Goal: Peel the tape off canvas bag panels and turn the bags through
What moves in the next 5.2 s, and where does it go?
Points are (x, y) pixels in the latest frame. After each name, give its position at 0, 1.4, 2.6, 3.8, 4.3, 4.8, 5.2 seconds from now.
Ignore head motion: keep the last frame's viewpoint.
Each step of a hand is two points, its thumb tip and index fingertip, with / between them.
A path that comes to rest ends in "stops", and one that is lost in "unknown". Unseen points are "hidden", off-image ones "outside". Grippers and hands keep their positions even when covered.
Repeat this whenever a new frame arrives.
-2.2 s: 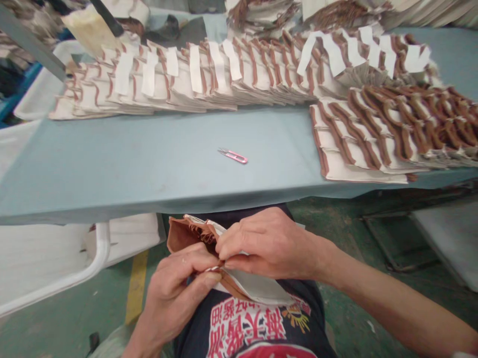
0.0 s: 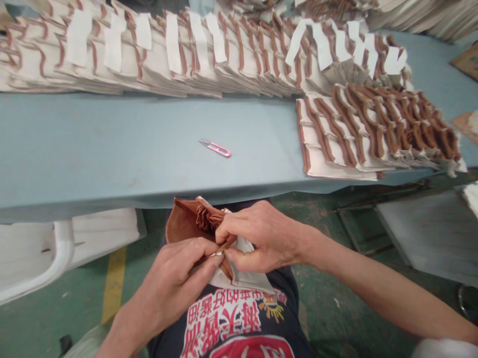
cream canvas bag with brown lining: (213, 244) (210, 247) hidden hidden hidden (248, 231) (241, 242)
white tape strip: (296, 42) (296, 42) (296, 42) (290, 34) (285, 52) (261, 188) (245, 214)
left hand: (218, 253)/(219, 267) (209, 240)/(191, 262) unknown
right hand: (232, 248)/(223, 248) (216, 232)/(212, 230) unknown

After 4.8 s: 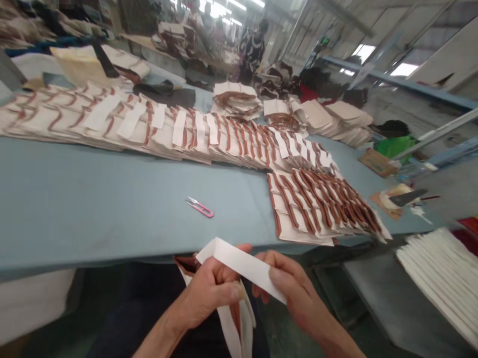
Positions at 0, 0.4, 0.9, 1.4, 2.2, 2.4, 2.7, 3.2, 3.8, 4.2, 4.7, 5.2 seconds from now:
cream canvas bag with brown lining: (228, 313) (219, 331) (208, 299) (187, 298) (199, 344) (202, 350) (201, 340) (193, 330) (178, 324) (173, 333) (202, 294) (181, 333)
white tape strip: (243, 264) (226, 291) (226, 313) (209, 308) (207, 314) (209, 313) (207, 315) (201, 310) (199, 307) (190, 316) (239, 298) (208, 334)
left hand: (246, 291)/(249, 257) (226, 283)/(237, 280) (228, 323)/(218, 351) (221, 329)/outside (206, 307)/(211, 301) (211, 314)/(216, 300) (206, 311)/(204, 300) (200, 306)/(195, 302) (187, 327)/(169, 323) (179, 331)/(168, 357) (185, 284)/(187, 297) (189, 290)/(188, 320)
right hand: (265, 265)/(264, 286) (249, 312)/(252, 331) (231, 319)/(225, 316) (208, 312)/(206, 321) (207, 304)/(205, 309) (210, 304)/(211, 301) (214, 305)/(205, 325) (193, 330)/(198, 324) (201, 295)/(197, 311) (191, 304)/(193, 325) (240, 289)/(240, 300) (205, 319)/(211, 331)

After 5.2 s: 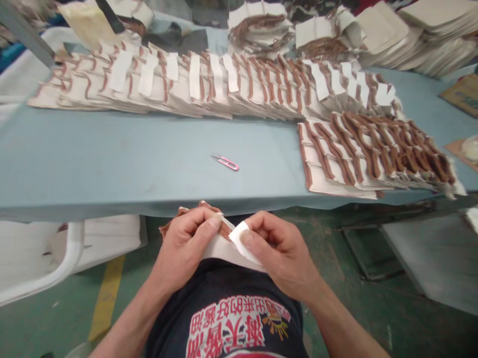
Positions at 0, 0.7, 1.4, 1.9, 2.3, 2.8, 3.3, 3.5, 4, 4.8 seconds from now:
cream canvas bag with brown lining: (218, 243) (214, 251) (214, 248) (215, 244) (215, 243) (213, 242) (214, 243) (215, 243) (216, 245) (224, 250)
white tape strip: (240, 238) (234, 262) (232, 251) (231, 249) (233, 249) (237, 262) (238, 268) (238, 268) (237, 266) (246, 280)
left hand: (221, 217)/(223, 238) (201, 222)/(224, 249) (202, 224)/(230, 243) (223, 241)/(234, 244) (227, 245)/(229, 252) (225, 246)/(228, 256) (222, 246)/(225, 255) (220, 247)/(226, 254) (222, 244)/(226, 252) (234, 254)/(234, 266)
right hand: (237, 232)/(243, 244) (231, 254)/(236, 267) (232, 245)/(237, 258) (231, 244)/(236, 258) (230, 243)/(236, 258) (228, 244)/(238, 254) (224, 244)/(236, 252) (225, 244)/(237, 253) (225, 240)/(229, 251) (226, 257)/(242, 245)

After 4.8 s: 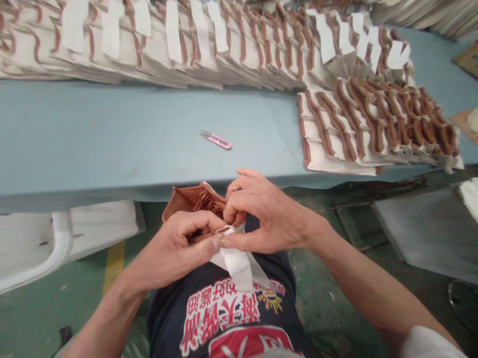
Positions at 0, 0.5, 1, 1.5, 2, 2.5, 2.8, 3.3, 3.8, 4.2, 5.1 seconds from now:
cream canvas bag with brown lining: (213, 234) (220, 237) (227, 237) (223, 228) (226, 236) (225, 235) (225, 239) (224, 243) (224, 236) (224, 238) (230, 243)
white tape strip: (237, 263) (237, 261) (237, 254) (234, 249) (235, 254) (231, 253) (230, 258) (234, 262) (236, 259) (235, 264) (237, 265)
left hand: (223, 237)/(224, 249) (221, 236)/(224, 247) (220, 231)/(222, 242) (215, 224)/(218, 234) (209, 224)/(213, 230) (205, 222)/(222, 221) (207, 233)/(227, 230) (208, 234)/(217, 233) (215, 226)/(210, 243) (220, 234)/(217, 241) (233, 230)/(208, 250)
right hand: (215, 241)/(232, 228) (217, 236)/(240, 232) (223, 229)/(241, 228) (227, 219)/(237, 221) (231, 225)/(238, 225) (221, 221)/(233, 225) (224, 232)/(230, 234) (228, 231)/(230, 235) (239, 221)/(235, 231) (235, 226)/(230, 236) (232, 234)/(240, 240)

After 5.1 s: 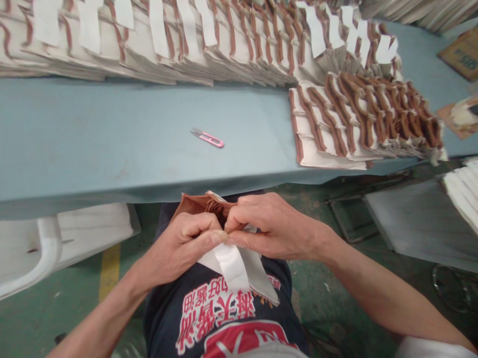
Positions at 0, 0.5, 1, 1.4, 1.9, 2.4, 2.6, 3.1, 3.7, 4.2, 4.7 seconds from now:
cream canvas bag with brown lining: (224, 244) (223, 247) (231, 257) (226, 252) (238, 263) (234, 263) (231, 259) (239, 277) (238, 257) (248, 247) (232, 236)
white tape strip: (232, 266) (231, 269) (230, 272) (228, 280) (250, 338) (206, 287) (199, 279) (197, 323) (190, 281) hidden hidden
left hand: (227, 230)/(201, 252) (230, 233)/(199, 254) (220, 237)/(198, 254) (222, 249)/(202, 271) (251, 294)/(201, 312) (184, 238)/(165, 273) (188, 235)/(172, 261) (202, 295)/(143, 283) (185, 234)/(175, 244) (222, 199)/(234, 210) (223, 196)/(222, 226)
right hand: (225, 234)/(234, 240) (223, 239)/(235, 243) (221, 236)/(233, 243) (233, 249)/(235, 257) (239, 247)/(246, 232) (241, 209)/(243, 218) (247, 209)/(252, 222) (257, 195)/(269, 208) (260, 190)/(279, 205) (255, 187)/(274, 201) (242, 190)/(245, 199)

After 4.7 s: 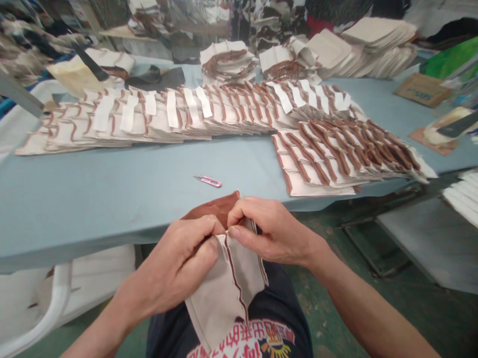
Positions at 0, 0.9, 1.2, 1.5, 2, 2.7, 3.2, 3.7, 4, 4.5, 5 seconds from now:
cream canvas bag with brown lining: (226, 268) (214, 277) (211, 281) (206, 282) (206, 289) (206, 279) (204, 277) (202, 277) (197, 273) (223, 275) (213, 280)
left hand: (217, 235)/(218, 260) (206, 249)/(206, 271) (214, 256)/(194, 271) (203, 257)/(198, 274) (208, 253)/(188, 273) (196, 221)/(192, 247) (181, 225)/(179, 254) (193, 243)/(181, 270) (191, 244)/(185, 268) (216, 240)/(204, 268) (215, 238)/(193, 263)
right hand: (233, 228)/(236, 235) (216, 249)/(224, 247) (208, 252)/(220, 251) (202, 254)/(213, 254) (201, 247)/(209, 240) (196, 232)/(200, 234) (187, 244)/(193, 250) (194, 264)/(193, 260) (199, 263)/(204, 252) (194, 283)/(195, 225) (198, 274)/(225, 248)

